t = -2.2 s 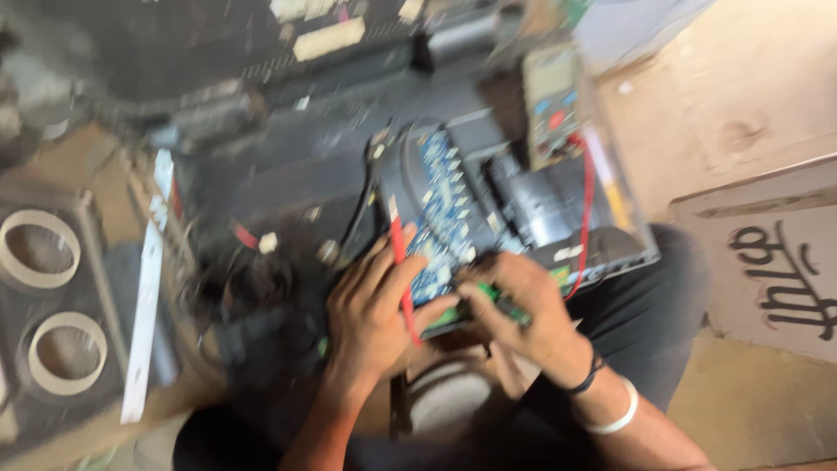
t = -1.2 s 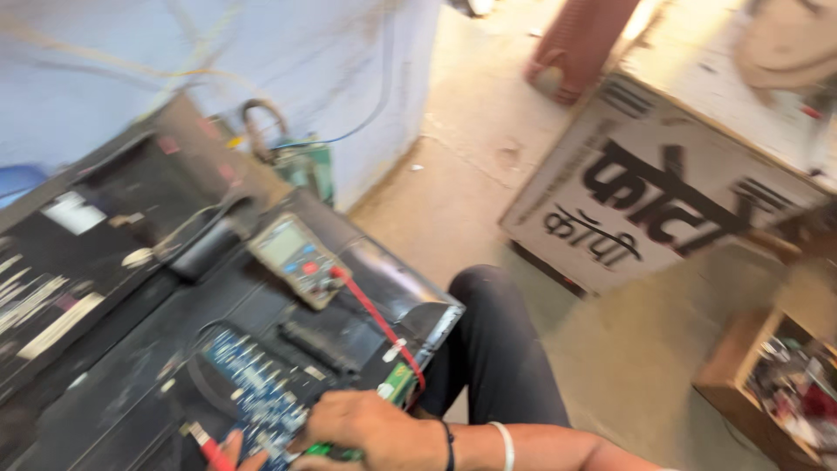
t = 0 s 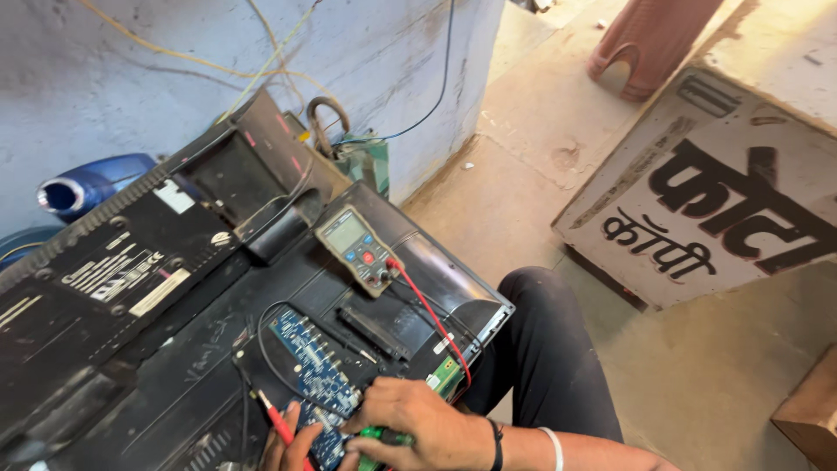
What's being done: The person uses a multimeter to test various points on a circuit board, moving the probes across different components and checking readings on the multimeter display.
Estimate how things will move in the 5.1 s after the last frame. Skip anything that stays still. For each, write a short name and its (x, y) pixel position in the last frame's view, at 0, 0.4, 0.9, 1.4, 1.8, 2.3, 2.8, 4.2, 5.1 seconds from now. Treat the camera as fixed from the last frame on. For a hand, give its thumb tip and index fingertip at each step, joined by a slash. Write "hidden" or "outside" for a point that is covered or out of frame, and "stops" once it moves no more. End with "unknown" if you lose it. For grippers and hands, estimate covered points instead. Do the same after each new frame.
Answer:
red multimeter probe: (282, 428) (295, 425) (299, 423) (292, 424) (306, 423) (293, 424) (285, 423) stops
green-handled screwdriver: (377, 434) (387, 434) (389, 432) (380, 429) (397, 421) (395, 409) (380, 419) stops
left hand: (355, 439)/(318, 421) (360, 448)/(321, 421) (365, 445)/(326, 420) (360, 447)/(321, 419) (373, 443)/(326, 420) (360, 441)/(310, 424) (353, 446)/(303, 428) stops
right hand: (357, 452)/(351, 433) (364, 452)/(358, 430) (359, 448)/(355, 426) (356, 442)/(353, 423) (377, 435)/(365, 419) (373, 419)/(364, 402) (357, 425)/(352, 412) (352, 424)/(347, 411) (358, 428)/(350, 413)

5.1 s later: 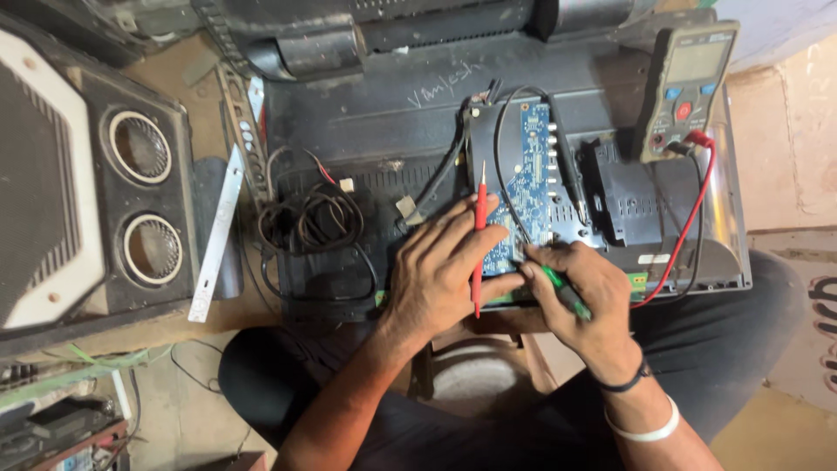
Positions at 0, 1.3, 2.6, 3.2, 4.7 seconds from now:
green-handled screwdriver: (558, 284) (562, 291) (570, 283) (575, 279) (576, 274)
right hand: (528, 271)/(536, 254) (530, 269)/(542, 262) (537, 261)/(541, 256) stops

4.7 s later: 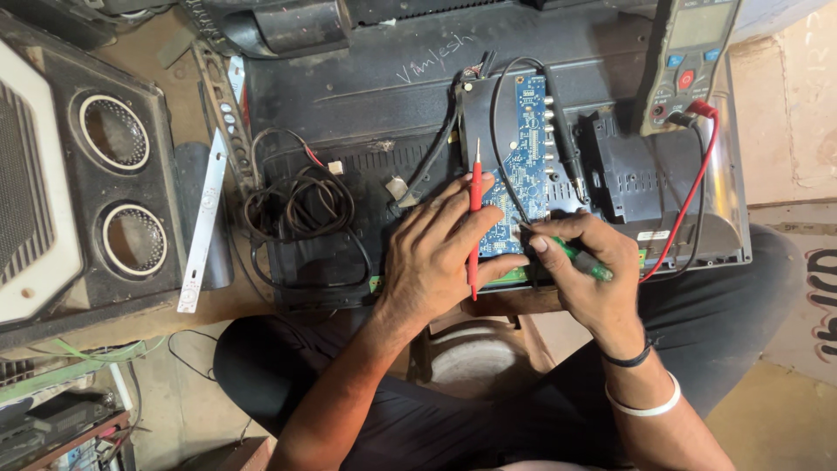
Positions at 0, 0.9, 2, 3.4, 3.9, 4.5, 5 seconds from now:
red multimeter probe: (476, 191) (476, 191) (475, 190) (479, 190) (476, 191) (494, 191) (490, 190)
green-handled screwdriver: (573, 255) (570, 252) (573, 252) (575, 256) (576, 254) (597, 249) (598, 254)
left hand: (522, 263)/(494, 212) (524, 265)/(494, 212) (521, 263)/(492, 213) (524, 262)/(495, 213) (524, 263)/(496, 212) (521, 267)/(531, 210) (526, 263)/(517, 206)
right hand: (535, 238)/(541, 227) (533, 241)/(539, 224) (534, 247)/(536, 231) (538, 246)/(544, 228) (535, 248)/(539, 233) (559, 236)/(559, 229) (560, 233)/(561, 230)

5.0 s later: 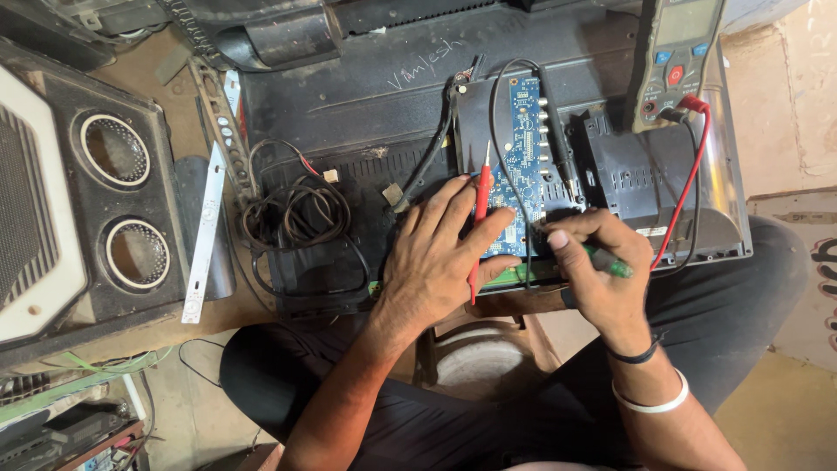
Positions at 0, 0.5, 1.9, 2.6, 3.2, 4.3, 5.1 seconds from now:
green-handled screwdriver: (594, 254) (591, 251) (575, 253) (580, 252) (585, 247) (575, 262) (594, 269)
left hand: (521, 265)/(509, 209) (520, 271)/(512, 219) (519, 267)/(502, 207) (519, 266)/(503, 209) (520, 266)/(498, 212) (504, 253)/(502, 223) (512, 273)/(499, 228)
right hand: (555, 234)/(557, 231) (560, 224)/(566, 219) (532, 240)/(531, 229) (534, 236)/(533, 226) (546, 230)/(545, 222) (535, 263)/(538, 245) (552, 251)/(549, 252)

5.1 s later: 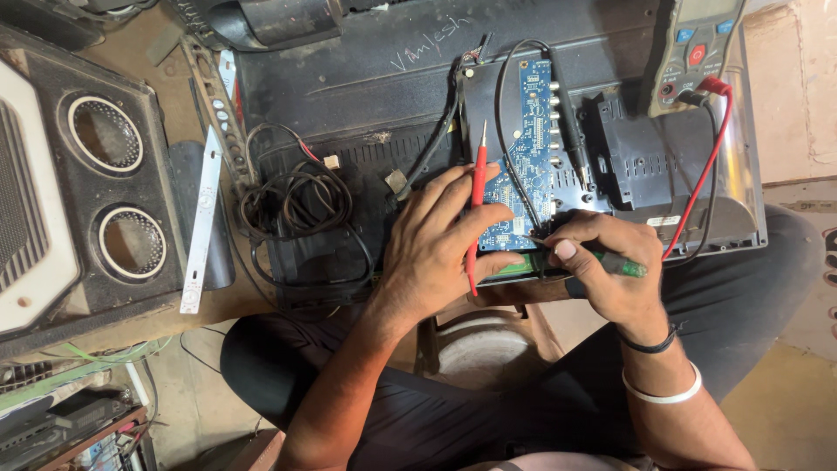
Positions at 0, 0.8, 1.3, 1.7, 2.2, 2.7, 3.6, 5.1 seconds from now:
red multimeter probe: (479, 177) (479, 180) (481, 179) (463, 195) (446, 165) (433, 174) (442, 186) (470, 185)
green-handled screwdriver: (602, 259) (584, 264) (579, 250) (563, 253) (584, 257) (581, 260) (571, 268) (568, 278)
left hand: (517, 263)/(503, 217) (514, 264)/(503, 220) (518, 263)/(502, 219) (510, 260)/(495, 217) (492, 227)/(477, 195) (469, 226)/(469, 201) (465, 244)/(470, 223) (499, 247)/(486, 232)
right hand: (558, 240)/(555, 242) (540, 250)/(544, 244) (538, 239)/(536, 222) (533, 255)/(526, 238) (560, 258)/(544, 240) (558, 269)/(538, 248) (546, 283)/(532, 265) (541, 280)/(542, 258)

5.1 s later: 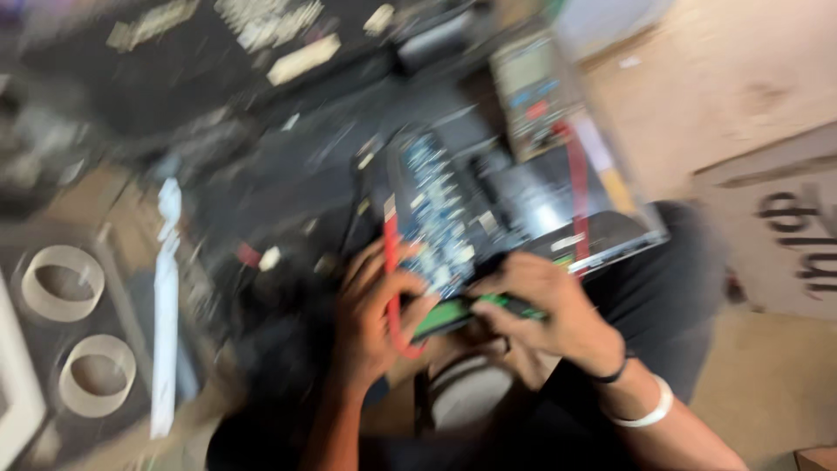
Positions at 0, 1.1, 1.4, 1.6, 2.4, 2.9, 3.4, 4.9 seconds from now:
red multimeter probe: (391, 249) (391, 231) stops
green-handled screwdriver: (504, 305) (484, 304) (478, 298) (479, 305) (473, 305) (474, 304) (473, 305) (467, 307)
left hand: (433, 295)/(416, 286) (444, 293)/(423, 256) stops
right hand: (481, 313)/(476, 293) (461, 299)/(458, 284) (458, 294)/(452, 278) (459, 301)/(457, 288) (452, 299)/(452, 286) (453, 298)/(451, 284) (450, 298)/(447, 284) (445, 297)/(449, 287)

